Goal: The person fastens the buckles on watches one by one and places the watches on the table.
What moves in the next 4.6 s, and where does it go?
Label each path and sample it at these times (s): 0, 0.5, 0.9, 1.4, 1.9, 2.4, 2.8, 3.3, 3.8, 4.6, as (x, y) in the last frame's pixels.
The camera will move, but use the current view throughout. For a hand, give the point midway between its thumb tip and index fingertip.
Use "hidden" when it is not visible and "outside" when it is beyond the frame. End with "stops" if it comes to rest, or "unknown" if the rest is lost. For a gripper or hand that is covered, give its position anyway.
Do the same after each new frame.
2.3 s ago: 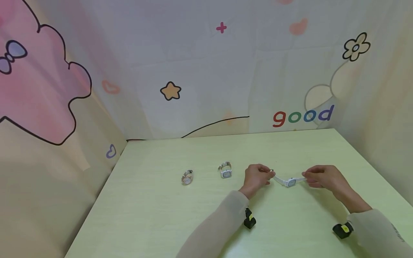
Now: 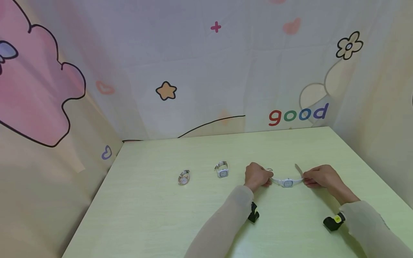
white strap watch: (288, 183) (288, 186) (287, 185) (282, 182) (282, 177) (277, 172) (272, 167) (262, 161) (249, 157) (235, 156)
left hand: (268, 173) (272, 172) (271, 169) (270, 163) (270, 157) (266, 151) (264, 146) (253, 140) (240, 137) (224, 136)
right hand: (300, 172) (296, 172) (295, 165) (291, 160) (289, 155) (285, 147) (280, 142) (270, 137) (260, 134) (244, 136)

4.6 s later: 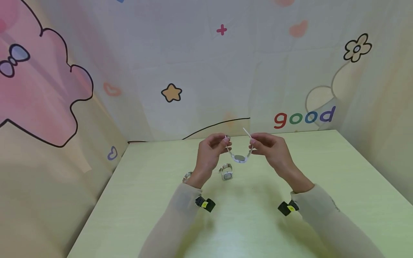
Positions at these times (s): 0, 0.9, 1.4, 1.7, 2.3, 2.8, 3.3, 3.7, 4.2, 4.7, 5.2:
white strap watch: (239, 158) (233, 156) (234, 157) (234, 158) (234, 158) (230, 156) (228, 156) (229, 156) stops
right hand: (249, 138) (238, 143) (238, 143) (238, 143) (237, 144) (234, 146) (233, 151) (234, 150) (236, 149) stops

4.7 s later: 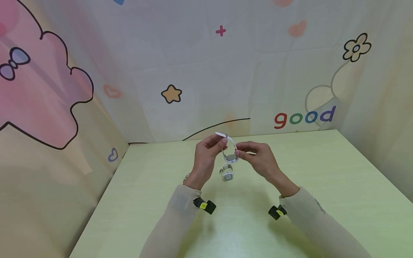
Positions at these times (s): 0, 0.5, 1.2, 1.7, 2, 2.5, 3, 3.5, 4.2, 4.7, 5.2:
left hand: (227, 138) (230, 139) (233, 141) (234, 141) (233, 141) (233, 142) stops
right hand: (235, 148) (235, 147) (236, 146) (235, 146) (236, 146) (237, 145) (237, 144) (238, 142) stops

